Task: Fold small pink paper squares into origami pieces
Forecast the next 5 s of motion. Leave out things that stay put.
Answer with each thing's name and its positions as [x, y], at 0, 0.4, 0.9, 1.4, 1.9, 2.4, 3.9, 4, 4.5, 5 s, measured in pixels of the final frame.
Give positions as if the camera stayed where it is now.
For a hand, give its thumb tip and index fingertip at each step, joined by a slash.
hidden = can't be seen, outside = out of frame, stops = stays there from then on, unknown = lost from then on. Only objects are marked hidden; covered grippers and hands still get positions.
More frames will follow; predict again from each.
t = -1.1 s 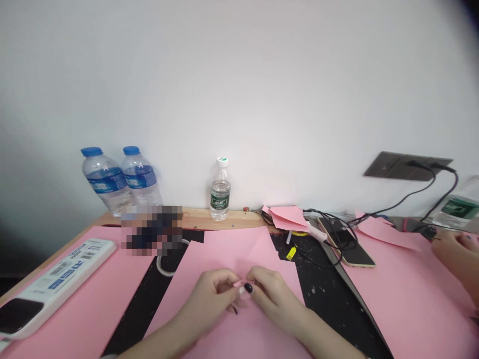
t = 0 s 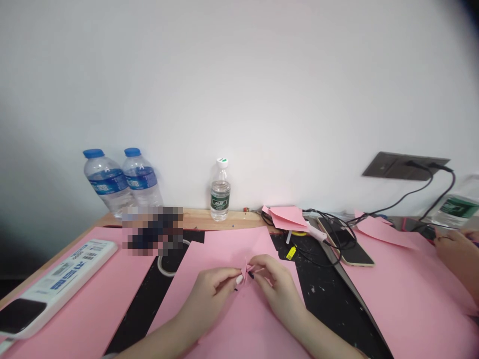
small folded pink paper piece: [245, 272] [245, 271] [243, 271] [241, 271] [242, 272] [242, 272] [241, 275] [241, 275] [242, 281] [241, 282]
left hand: [240, 276]/[246, 285] [244, 282]/[250, 287] [244, 280]/[245, 291] [242, 278]/[244, 290] [241, 279]/[243, 291] [241, 279]/[242, 290] [238, 281]/[238, 291] [237, 281]/[237, 292] [234, 285]/[236, 297] [236, 289]/[234, 301]
right hand: [256, 274]/[248, 268] [251, 273]/[243, 260] [247, 272]/[243, 267] [248, 275]/[243, 273] [248, 276]/[239, 274] [245, 274]/[237, 273] [251, 283]/[248, 289] [252, 284]/[249, 291] [253, 288]/[248, 295] [253, 292]/[248, 297]

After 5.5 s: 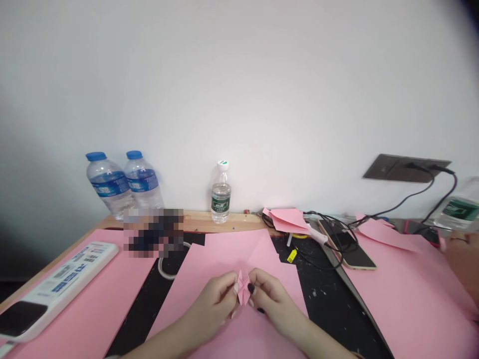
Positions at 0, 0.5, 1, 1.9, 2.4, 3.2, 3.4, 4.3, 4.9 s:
small folded pink paper piece: [242, 287] [243, 289] [243, 289] [242, 293] [242, 297] [245, 298] [244, 297] [246, 290] [246, 284]
left hand: [243, 281]/[237, 302] [243, 281]/[240, 301] [242, 282]/[241, 302] [256, 305]/[250, 311] [248, 279]/[246, 306] [245, 280]/[246, 314] [245, 280]/[248, 311] [244, 278]/[244, 303] [252, 282]/[248, 298]
right hand: [249, 290]/[251, 296] [248, 285]/[248, 296] [248, 282]/[250, 296] [244, 288]/[248, 304] [243, 289]/[249, 303] [237, 299]/[241, 327] [241, 293]/[242, 320] [244, 272]/[243, 297] [247, 270]/[246, 294]

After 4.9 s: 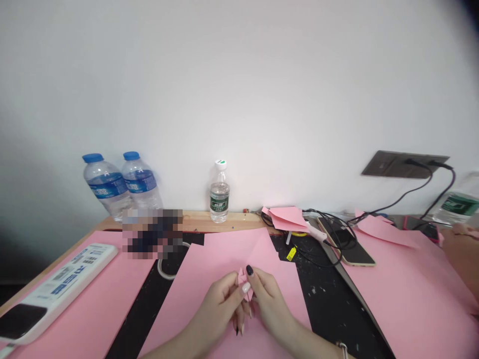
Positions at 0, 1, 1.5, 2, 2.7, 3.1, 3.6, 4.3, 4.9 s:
small folded pink paper piece: [245, 282] [241, 290] [241, 282] [240, 269] [241, 254] stops
left hand: [251, 281]/[248, 296] [240, 278]/[233, 302] [242, 275]/[235, 296] [241, 265]/[234, 285] [243, 251]/[238, 267] [243, 253]/[238, 270] stops
right hand: [246, 268]/[245, 293] [247, 283]/[238, 297] [244, 275]/[243, 291] [247, 262]/[241, 251] [245, 251]/[239, 239] [246, 253]/[237, 243] stops

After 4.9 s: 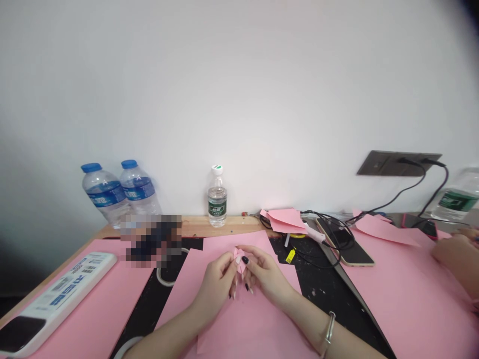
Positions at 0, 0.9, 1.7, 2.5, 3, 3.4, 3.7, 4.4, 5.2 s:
left hand: [241, 258]/[235, 275] [238, 254]/[239, 271] [243, 260]/[238, 273] [245, 262]/[241, 275] [246, 262]/[242, 278] [246, 261]/[242, 276] [246, 262]/[243, 276] [244, 271]/[243, 276] [241, 260]/[245, 274]
right hand: [243, 257]/[238, 249] [246, 255]/[248, 261] [244, 260]/[243, 256] [247, 261]/[252, 274] [246, 260]/[251, 276] [246, 257]/[252, 275] [247, 258]/[252, 275] [250, 250]/[256, 267] [249, 253]/[253, 271]

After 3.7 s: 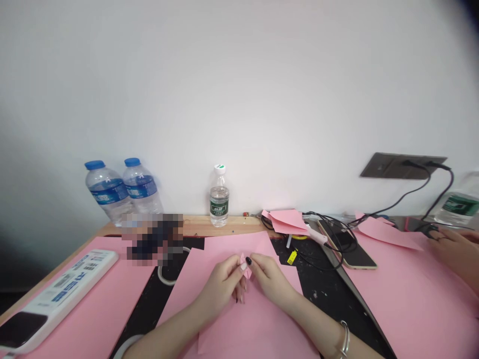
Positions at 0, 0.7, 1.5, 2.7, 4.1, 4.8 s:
left hand: [247, 262]/[245, 277] [245, 272]/[244, 276] [242, 260]/[246, 274] [242, 263]/[244, 277] [247, 273]/[241, 282] [249, 269]/[242, 279]

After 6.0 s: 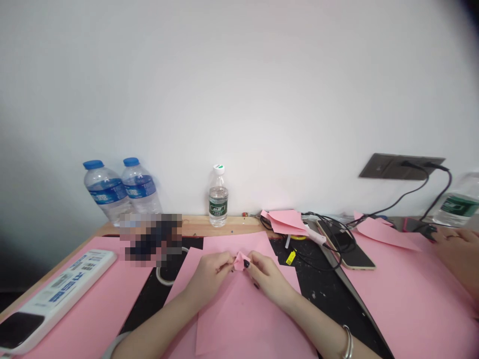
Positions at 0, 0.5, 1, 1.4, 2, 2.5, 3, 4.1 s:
left hand: [235, 263]/[236, 275] [240, 259]/[241, 254] [245, 270]/[239, 271] [244, 266]/[241, 268] [244, 262]/[239, 267] [244, 268]/[243, 272] [243, 268]/[241, 273] [247, 266]/[250, 271]
right hand: [244, 259]/[249, 273] [246, 259]/[248, 267] [246, 265]/[252, 274] [252, 266]/[248, 276] [252, 270]/[247, 257] [251, 277]/[245, 271] [251, 279]/[243, 269] [251, 273]/[243, 268]

